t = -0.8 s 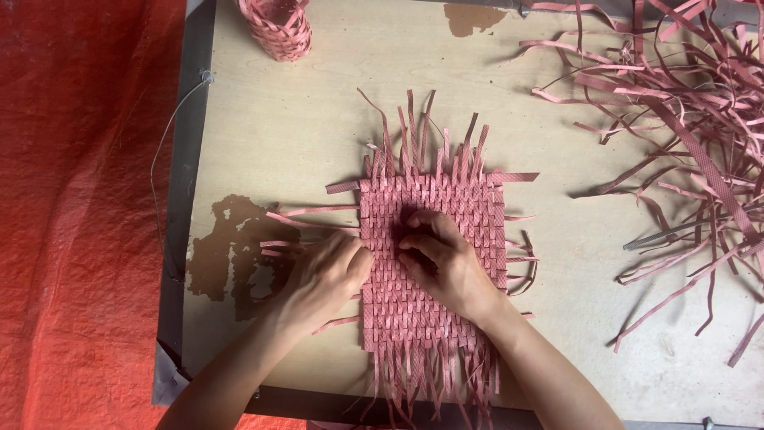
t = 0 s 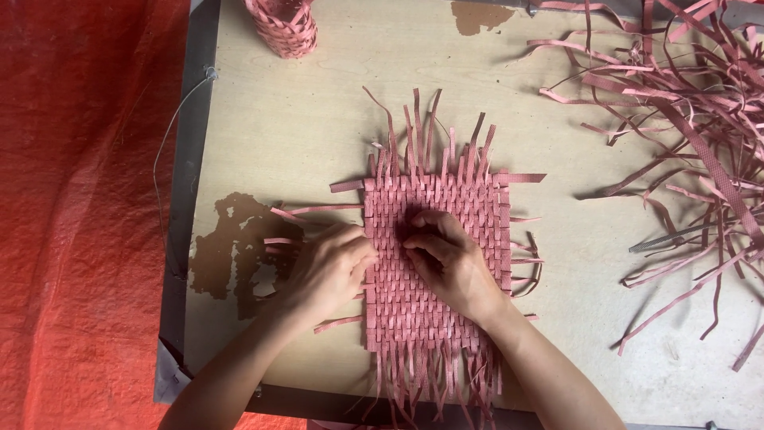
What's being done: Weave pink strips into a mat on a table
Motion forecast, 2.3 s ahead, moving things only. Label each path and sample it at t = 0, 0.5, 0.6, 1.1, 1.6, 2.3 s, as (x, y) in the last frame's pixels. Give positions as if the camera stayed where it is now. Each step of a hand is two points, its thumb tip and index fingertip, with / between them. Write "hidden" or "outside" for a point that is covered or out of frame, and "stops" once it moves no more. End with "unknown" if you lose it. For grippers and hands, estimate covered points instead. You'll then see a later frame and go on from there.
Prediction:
thin pink weaving strip: (371, 254) (373, 255) (372, 254) (373, 252) (376, 246) (382, 241)
left hand: (369, 255)/(361, 264) (363, 256)/(366, 257) (362, 256)/(365, 258) (355, 252)/(367, 247) (369, 251)/(370, 247) (373, 250)/(376, 250)

